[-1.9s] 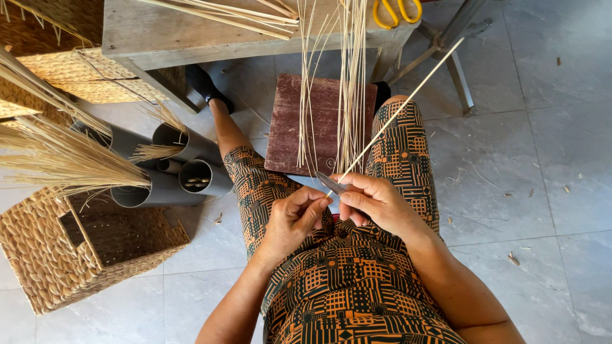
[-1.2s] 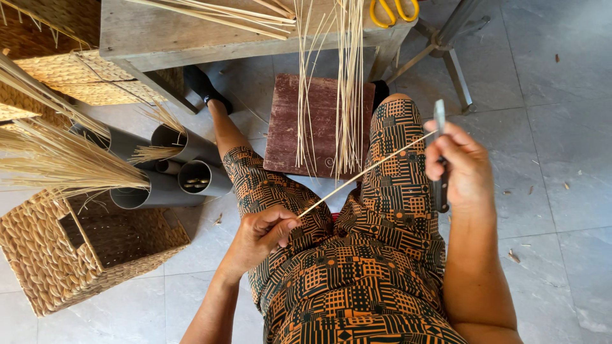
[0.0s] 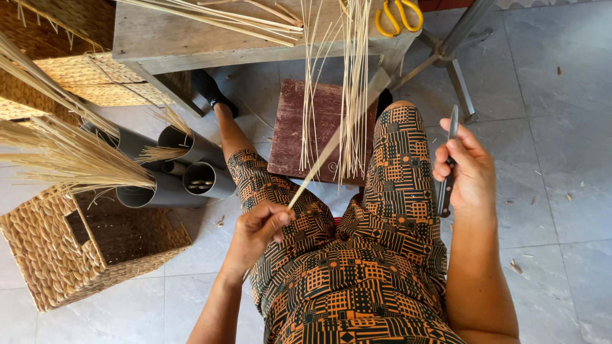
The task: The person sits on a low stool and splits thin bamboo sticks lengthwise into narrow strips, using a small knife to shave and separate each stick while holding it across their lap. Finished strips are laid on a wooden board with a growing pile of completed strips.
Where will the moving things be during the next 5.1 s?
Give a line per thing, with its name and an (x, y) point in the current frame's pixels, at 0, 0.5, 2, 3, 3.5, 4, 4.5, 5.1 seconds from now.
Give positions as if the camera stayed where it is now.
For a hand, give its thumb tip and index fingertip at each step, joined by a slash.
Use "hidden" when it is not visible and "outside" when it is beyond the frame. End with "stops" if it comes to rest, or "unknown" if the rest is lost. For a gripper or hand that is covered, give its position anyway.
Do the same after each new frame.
thin bamboo strip: (323, 158) (244, 155) (324, 201) (318, 197) (344, 187) (353, 186) (352, 189) (345, 206)
small black-handled knife: (449, 161) (357, 220) (389, 184) (395, 188) (359, 194) (359, 206) (363, 204) (422, 178)
left hand: (286, 215)/(291, 215) (263, 158)/(261, 157) (304, 216)/(307, 210) (301, 215)/(306, 213) (327, 204)/(330, 201) (332, 200)/(340, 208) (328, 207)/(335, 216) (318, 222)/(324, 231)
right hand: (452, 140)/(446, 123) (353, 218)/(332, 203) (383, 172)/(368, 160) (392, 174)/(379, 149) (355, 193)/(341, 183) (357, 206)/(340, 188) (361, 200)/(345, 192) (421, 164)/(406, 148)

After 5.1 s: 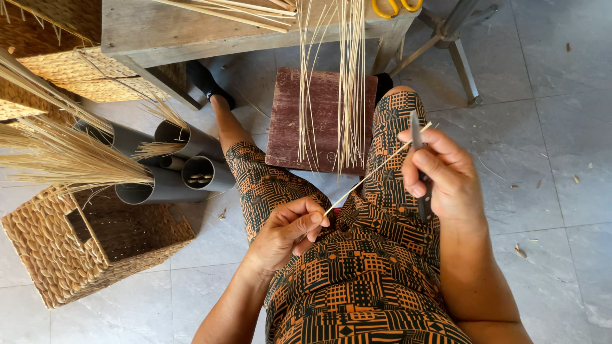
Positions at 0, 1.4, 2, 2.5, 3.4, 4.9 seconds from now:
thin bamboo strip: (342, 198) (335, 188) (335, 184) (325, 170) (326, 180) (340, 185)
small black-handled knife: (421, 166) (410, 167) (401, 171) (343, 200) (356, 182) (357, 195)
left hand: (315, 214)/(322, 224) (320, 198)/(324, 193) (312, 185)/(316, 183) (307, 170)/(307, 166) (313, 182)/(314, 178) (334, 191)/(336, 190)
right hand: (420, 152)/(404, 136) (407, 152)/(393, 136) (394, 157)/(381, 131) (340, 203)/(327, 167) (351, 182)/(348, 147) (361, 197)/(348, 166)

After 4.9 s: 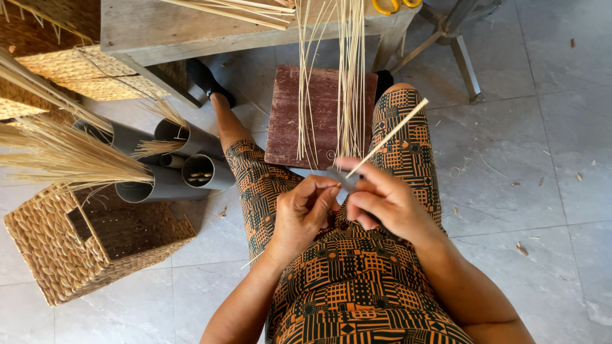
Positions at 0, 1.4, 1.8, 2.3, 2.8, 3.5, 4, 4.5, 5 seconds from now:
thin bamboo strip: (340, 183) (341, 188) (341, 203) (340, 198) (323, 201) (331, 194) (321, 192) (341, 186) (329, 197)
small black-handled knife: (358, 193) (361, 194) (377, 193) (367, 195) (427, 162) (352, 198) (401, 184) (355, 196) (421, 164)
left hand: (334, 189)/(336, 188) (336, 190)/(344, 195) (333, 200)/(338, 211) (335, 202)/(342, 202) (317, 206)/(323, 206) (332, 197)/(331, 191) (320, 195)/(322, 191) (324, 203)/(328, 196) (308, 212)/(312, 207)
right hand: (361, 195)/(348, 164) (359, 193)/(343, 172) (374, 186)/(358, 179) (364, 194)/(349, 170) (430, 143)/(417, 123) (349, 196)/(331, 182) (395, 171)/(381, 142) (352, 192)/(336, 176) (424, 143)/(407, 130)

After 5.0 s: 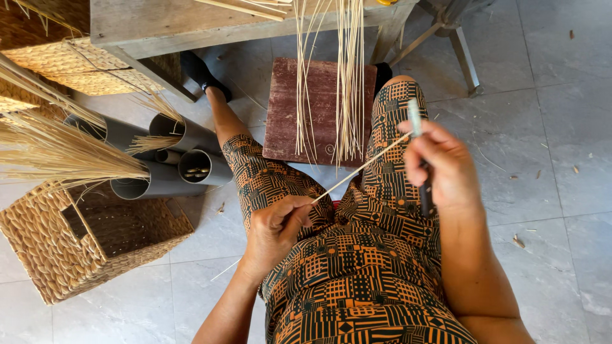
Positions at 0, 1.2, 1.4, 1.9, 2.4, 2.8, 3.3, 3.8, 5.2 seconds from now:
thin bamboo strip: (328, 191) (348, 171) (324, 157) (338, 176) (262, 82) (149, 152) (311, 158) (335, 175) (334, 123)
small black-handled knife: (421, 158) (422, 157) (453, 145) (391, 169) (437, 146) (380, 182) (373, 171) (346, 192) (494, 132)
left hand: (307, 207)/(311, 201) (298, 208)/(304, 201) (285, 206)/(291, 199) (297, 214)/(302, 212) (255, 188)/(259, 182) (240, 152)/(233, 151) (306, 182)/(317, 179) (320, 193)/(324, 188) (270, 206)/(273, 203)
right hand: (424, 136)/(407, 123) (421, 138)/(406, 125) (455, 122)/(444, 103) (386, 156)/(370, 141) (440, 124)/(429, 109) (372, 178)/(350, 175) (369, 156)/(357, 130) (341, 193)/(324, 174) (527, 103)/(500, 90)

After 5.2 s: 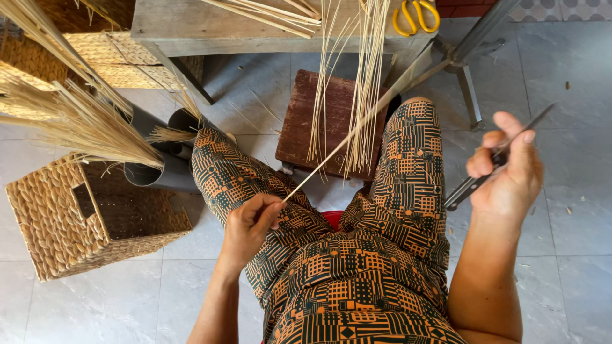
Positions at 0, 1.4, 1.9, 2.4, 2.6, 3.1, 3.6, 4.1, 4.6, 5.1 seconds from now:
thin bamboo strip: (349, 136) (442, 125) (442, 122) (431, 129) (429, 143) (423, 112) (405, 145) (399, 135) (393, 147) (372, 174)
small black-handled knife: (497, 159) (386, 202) (371, 203) (373, 204) (409, 193) (361, 201) (389, 194) (356, 203) (365, 200) (389, 195)
left hand: (280, 206)/(283, 205) (319, 218)/(325, 224) (315, 221)/(321, 226) (311, 225)/(316, 229) (300, 229)/(306, 232) (329, 207)/(336, 203) (318, 216)/(323, 221) (320, 215)/(328, 213) (324, 209)/(332, 210) (311, 221)/(318, 226)
right hand: (528, 134)/(505, 121) (381, 188)/(360, 176) (366, 196)/(345, 184) (373, 189)/(355, 181) (402, 173)/(384, 159) (356, 197)/(338, 185) (382, 179)/(363, 169) (352, 198)/(334, 188) (358, 194)/(338, 185) (380, 180)/(361, 172)

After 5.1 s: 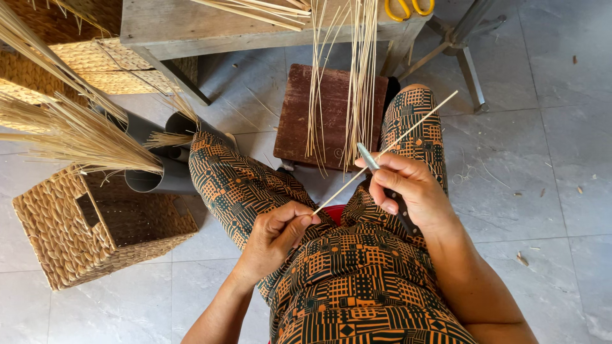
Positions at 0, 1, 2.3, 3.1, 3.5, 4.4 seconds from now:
thin bamboo strip: (368, 166) (343, 160) (389, 133) (427, 120) (374, 133) (428, 107)
small black-handled knife: (386, 187) (454, 157) (381, 186) (388, 184) (456, 153) (373, 200)
left hand: (309, 218)/(317, 223) (290, 212)/(300, 211) (326, 202)/(335, 200) (315, 211)/(323, 219) (289, 217)/(298, 223) (323, 203)/(331, 213)
right hand: (376, 173)/(357, 166) (462, 132)/(445, 113) (372, 171)/(354, 159) (383, 169)/(365, 164) (459, 129)/(448, 112) (361, 186)/(342, 184)

